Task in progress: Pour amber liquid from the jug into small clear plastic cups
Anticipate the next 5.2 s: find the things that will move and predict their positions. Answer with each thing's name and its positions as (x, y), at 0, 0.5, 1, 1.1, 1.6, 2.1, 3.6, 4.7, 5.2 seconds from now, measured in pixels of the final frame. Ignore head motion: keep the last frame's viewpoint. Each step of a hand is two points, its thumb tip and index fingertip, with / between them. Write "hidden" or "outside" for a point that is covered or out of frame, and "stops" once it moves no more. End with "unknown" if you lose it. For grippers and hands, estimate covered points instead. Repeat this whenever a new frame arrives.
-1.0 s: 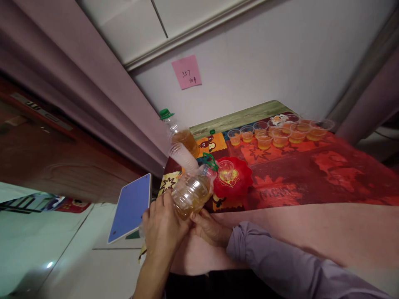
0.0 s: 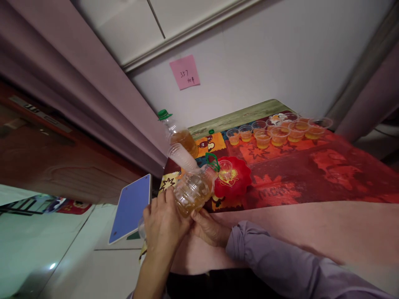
open clear jug with green handle: (191, 191) (192, 190) (192, 190) (192, 190) (192, 191) (192, 191) (192, 191) (162, 203) (163, 201)
left hand: (185, 206)/(173, 191) (185, 207)/(173, 190) (185, 206)/(172, 190) (185, 206)/(172, 190) (185, 207)/(172, 189) (185, 206)/(173, 191) (185, 206)/(174, 191) (174, 215)/(154, 209) unknown
right hand: (190, 213)/(180, 203) (190, 212)/(180, 201) (191, 211)/(180, 201) (191, 212)/(180, 202) (191, 212)/(180, 202) (191, 213)/(180, 203) (191, 212)/(180, 205) (189, 211)/(190, 205) (215, 176)/(217, 168)

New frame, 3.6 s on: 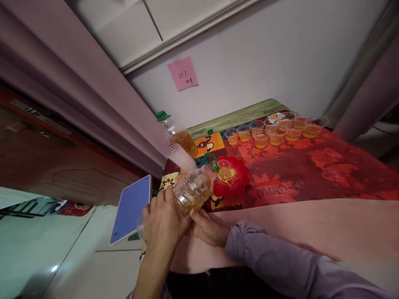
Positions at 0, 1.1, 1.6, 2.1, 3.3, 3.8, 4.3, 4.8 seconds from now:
open clear jug with green handle: (190, 191) (162, 204) (162, 201) (162, 199) hidden (161, 201) (163, 201) (163, 197)
small clear plastic cup: (224, 171) (224, 171) (224, 172) (224, 167) (246, 141) stops
left hand: (183, 206)/(172, 191) (174, 214)/(154, 209) unknown
right hand: (189, 212)/(179, 205) (188, 210)/(189, 205) (213, 176)/(215, 168) (218, 174)/(223, 162) (240, 140)/(249, 135) (236, 138)/(247, 130) (188, 189)/(183, 186) (217, 174)/(214, 175)

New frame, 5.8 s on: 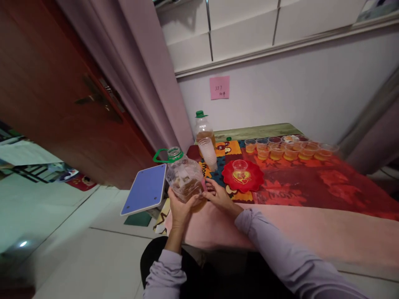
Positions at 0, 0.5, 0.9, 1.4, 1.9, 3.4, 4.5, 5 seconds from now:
open clear jug with green handle: (185, 178) (202, 167) (209, 172) (213, 174) (214, 173) (216, 172) stops
left hand: (198, 193)/(179, 184) (207, 184)/(187, 171) (208, 186)/(194, 170) (208, 187)/(199, 172) (208, 185)/(199, 172) (211, 184)/(202, 172) stops
right hand: (201, 194)/(203, 179) (207, 193)/(206, 175) (209, 191)/(201, 185) (213, 188)/(200, 185) (214, 188)/(198, 186) (218, 184)/(199, 184) stops

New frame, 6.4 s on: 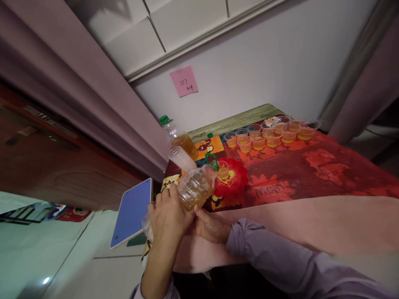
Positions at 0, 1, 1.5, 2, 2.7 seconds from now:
open clear jug with green handle: (193, 189) (166, 192) (165, 199) (166, 199) (166, 194)
left hand: (189, 203)/(176, 190) (175, 198)/(161, 195) (183, 208)/(162, 203) (184, 209)/(165, 204) (185, 207)/(166, 204)
right hand: (194, 205)/(175, 208) (198, 195)/(191, 196) (191, 208)/(194, 215) (188, 217)/(192, 220) (190, 213)/(194, 216)

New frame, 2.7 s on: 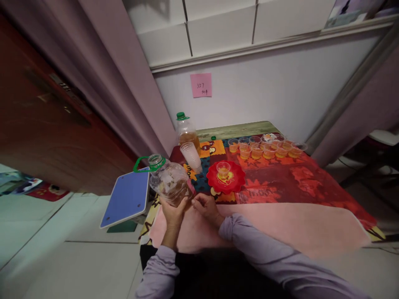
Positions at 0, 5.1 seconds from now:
right hand: (191, 201)/(193, 205) (194, 136)/(194, 136)

